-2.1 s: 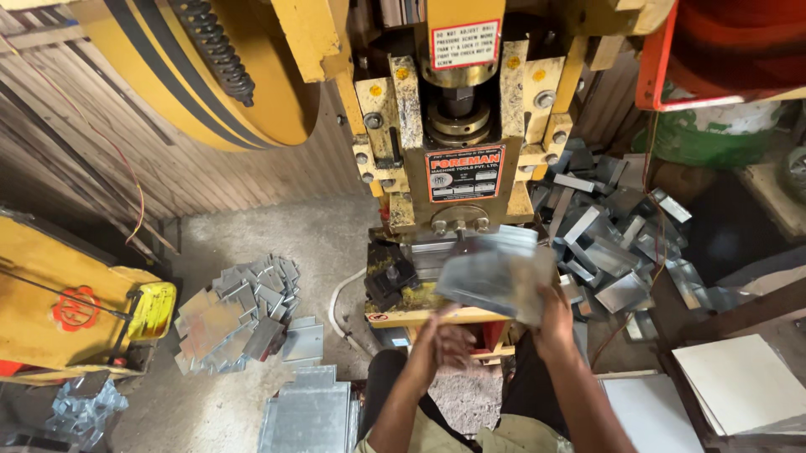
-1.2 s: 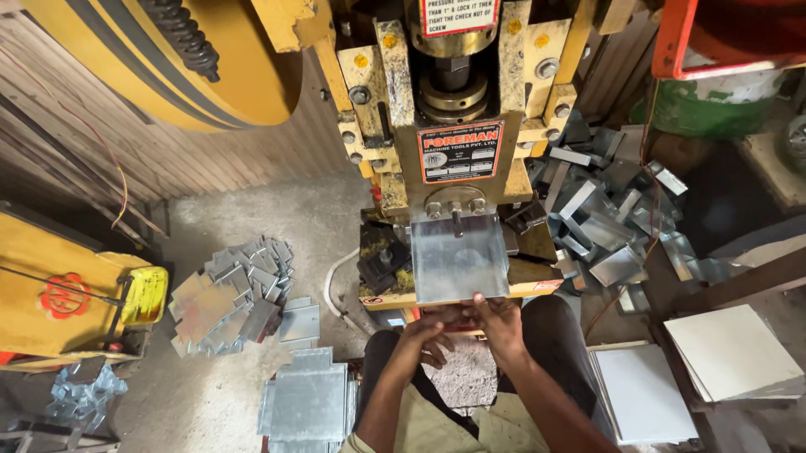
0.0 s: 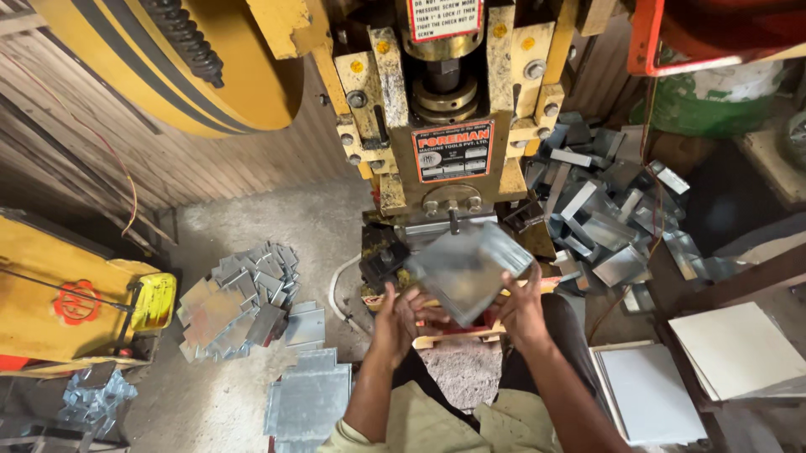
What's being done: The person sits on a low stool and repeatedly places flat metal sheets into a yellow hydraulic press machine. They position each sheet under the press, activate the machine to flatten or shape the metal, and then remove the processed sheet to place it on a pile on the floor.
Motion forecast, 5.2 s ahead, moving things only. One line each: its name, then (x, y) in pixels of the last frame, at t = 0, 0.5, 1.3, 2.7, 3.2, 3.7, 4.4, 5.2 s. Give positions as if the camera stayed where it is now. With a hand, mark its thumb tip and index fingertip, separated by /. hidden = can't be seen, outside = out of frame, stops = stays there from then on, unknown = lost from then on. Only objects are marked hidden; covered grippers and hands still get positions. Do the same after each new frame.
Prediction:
notched galvanized metal sheet: (469, 271) (459, 244) (457, 240) (646, 364) hidden hidden hidden hidden
notched galvanized metal sheet: (311, 403) (311, 403) (311, 403) (311, 403) (297, 406) (316, 402) (312, 387) (465, 286)
left hand: (390, 282)/(434, 283) (430, 276)/(413, 249) (439, 278)/(409, 239) (367, 370)/(366, 360) (356, 387)/(333, 369) (335, 401)/(282, 393) (330, 386)/(316, 384) (434, 331)/(436, 320)
right hand: (502, 273)/(524, 254) (475, 271)/(502, 242) (479, 256)/(501, 226) (654, 354)/(640, 355) (626, 241)/(625, 243) (461, 359)/(457, 355) (463, 365)/(458, 362) (529, 322)/(518, 315)

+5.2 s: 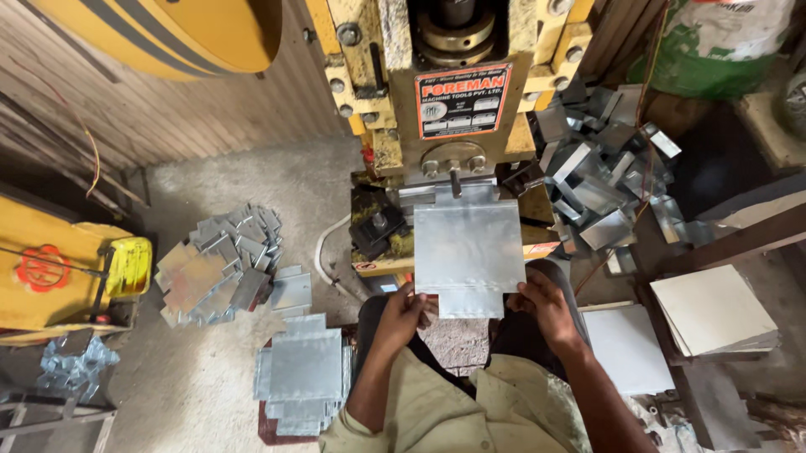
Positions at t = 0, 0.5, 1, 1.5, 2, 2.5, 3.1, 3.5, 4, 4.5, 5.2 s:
notched galvanized metal sheet: (467, 249) (446, 261) (446, 264) (471, 225) (461, 235) (463, 214) (460, 244) (460, 239) (464, 231) (464, 228) (464, 218)
left hand: (426, 294)/(428, 283) (443, 315)/(421, 275) (422, 292)/(420, 274) (420, 262)/(429, 268) (410, 271)/(419, 269) (402, 254)/(434, 249) (439, 273)/(445, 272) (412, 275)/(413, 266) (410, 263)/(419, 255) (408, 264)/(419, 255) (393, 257)/(422, 249)
right hand: (522, 283)/(512, 277) (477, 323)/(478, 307) (473, 322)/(470, 292) (522, 248)/(514, 238) (521, 251)/(515, 235) (522, 216)/(514, 212) (536, 257)/(533, 249) (520, 273)/(516, 258) (521, 269)/(523, 255) (534, 246)/(522, 236) (534, 205)/(508, 217)

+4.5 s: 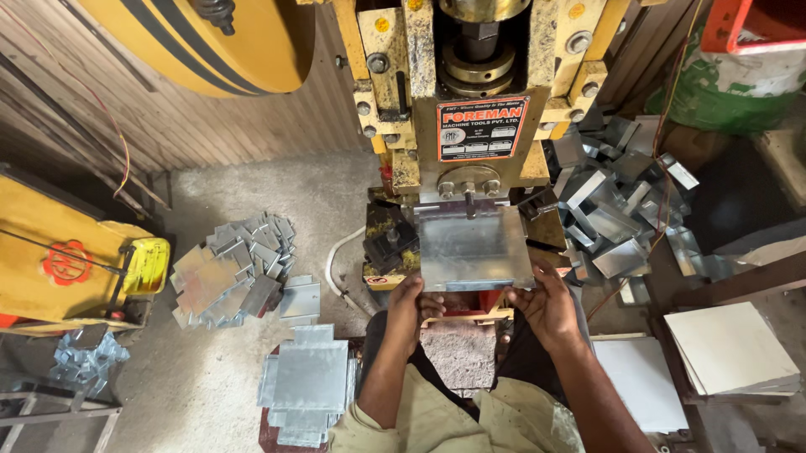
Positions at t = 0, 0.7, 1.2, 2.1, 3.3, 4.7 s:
notched galvanized metal sheet: (474, 249) (474, 239) (470, 245) (465, 238) (467, 230) (491, 280)
left hand: (417, 281)/(428, 273) (403, 272)/(431, 267) (434, 286)/(429, 273) (452, 312)/(459, 310) (433, 266)/(418, 244) (464, 363)/(445, 309)
right hand: (541, 271)/(530, 261) (543, 232)/(517, 241) (490, 285)/(480, 286) (477, 278)/(472, 279) (485, 264)/(514, 229) (557, 290)/(551, 280)

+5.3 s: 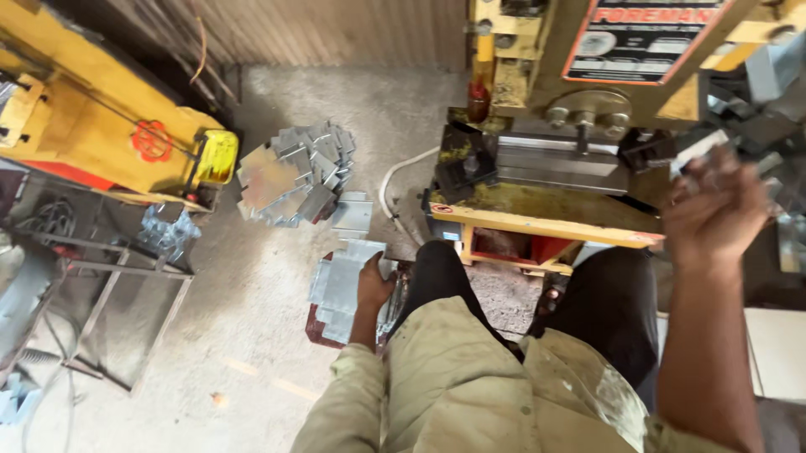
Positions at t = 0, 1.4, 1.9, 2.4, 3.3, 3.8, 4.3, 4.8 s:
notched galvanized metal sheet: (349, 282) (326, 272) (509, 232) (572, 223) (563, 194) (567, 183) (573, 150) (593, 181)
left hand: (397, 270)/(381, 247) (325, 277)/(315, 266) (440, 242)/(442, 222) (513, 261)/(522, 238) (491, 222)/(493, 208) (490, 196)/(501, 197) (476, 190)/(511, 190) (531, 242)/(564, 207)
right hand: (748, 171)/(721, 173) (524, 265)/(513, 265) (538, 284)/(533, 275) (548, 291)/(561, 265) (621, 237)/(620, 217) (643, 211)/(632, 200) (649, 187)/(623, 184) (590, 283)/(572, 266)

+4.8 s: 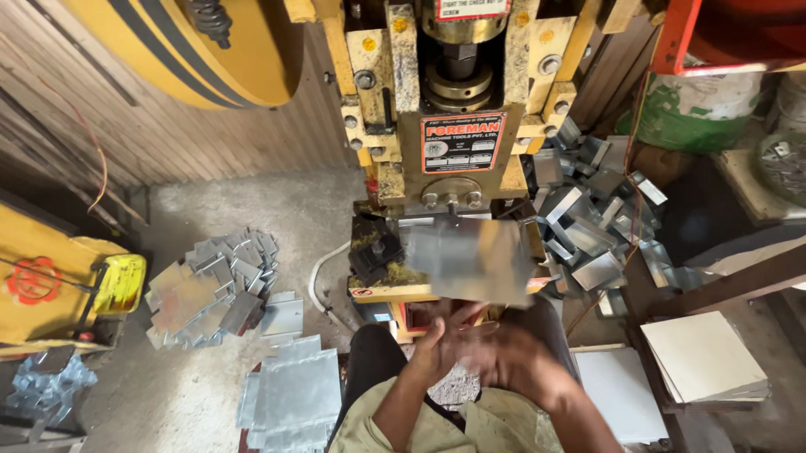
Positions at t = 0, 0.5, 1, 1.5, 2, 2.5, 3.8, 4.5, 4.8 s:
notched galvanized metal sheet: (470, 260) (447, 272) (451, 274) (453, 263) (467, 237) (482, 253) (451, 238) (466, 253) (447, 240)
left hand: (435, 320)/(460, 285) (427, 305)/(407, 280) (411, 316)/(403, 295) (403, 295)/(411, 283) (406, 289)/(430, 287) (442, 301)/(448, 286) (450, 255)/(456, 270) (417, 288)/(421, 266) (413, 272)/(406, 256)
right hand: (497, 346)/(480, 334) (508, 274)/(501, 273) (502, 316)/(506, 307) (527, 280)/(501, 280) (545, 269)/(510, 275) (518, 267)/(518, 250) (491, 278)/(475, 284) (493, 266)/(506, 253) (464, 268)/(490, 236)

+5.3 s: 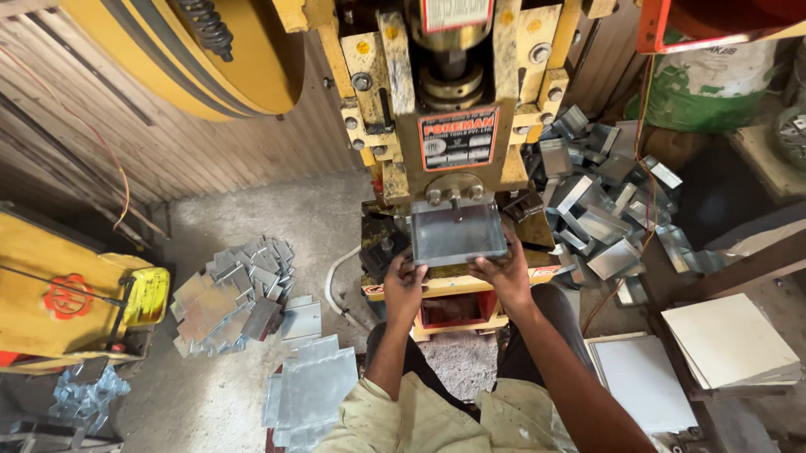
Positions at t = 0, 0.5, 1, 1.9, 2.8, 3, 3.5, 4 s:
notched galvanized metal sheet: (458, 234) (458, 224) (534, 294) hidden hidden hidden hidden hidden
notched galvanized metal sheet: (316, 390) (316, 390) (316, 390) (301, 400) (339, 340) (384, 314) (492, 303) (441, 300)
left hand: (424, 268)/(412, 251) (437, 266)/(408, 231) (445, 374)/(450, 350) (361, 396)/(321, 379) (308, 363)/(307, 344) (352, 337)/(354, 319) (454, 336)/(442, 302) (429, 337)/(429, 307)
right hand: (480, 261)/(502, 229) (487, 233)/(494, 213) (592, 302)/(570, 289) (438, 344)/(417, 352) (439, 368)/(426, 352) (480, 352)/(467, 344) (537, 340)/(543, 333) (496, 325)/(512, 294)

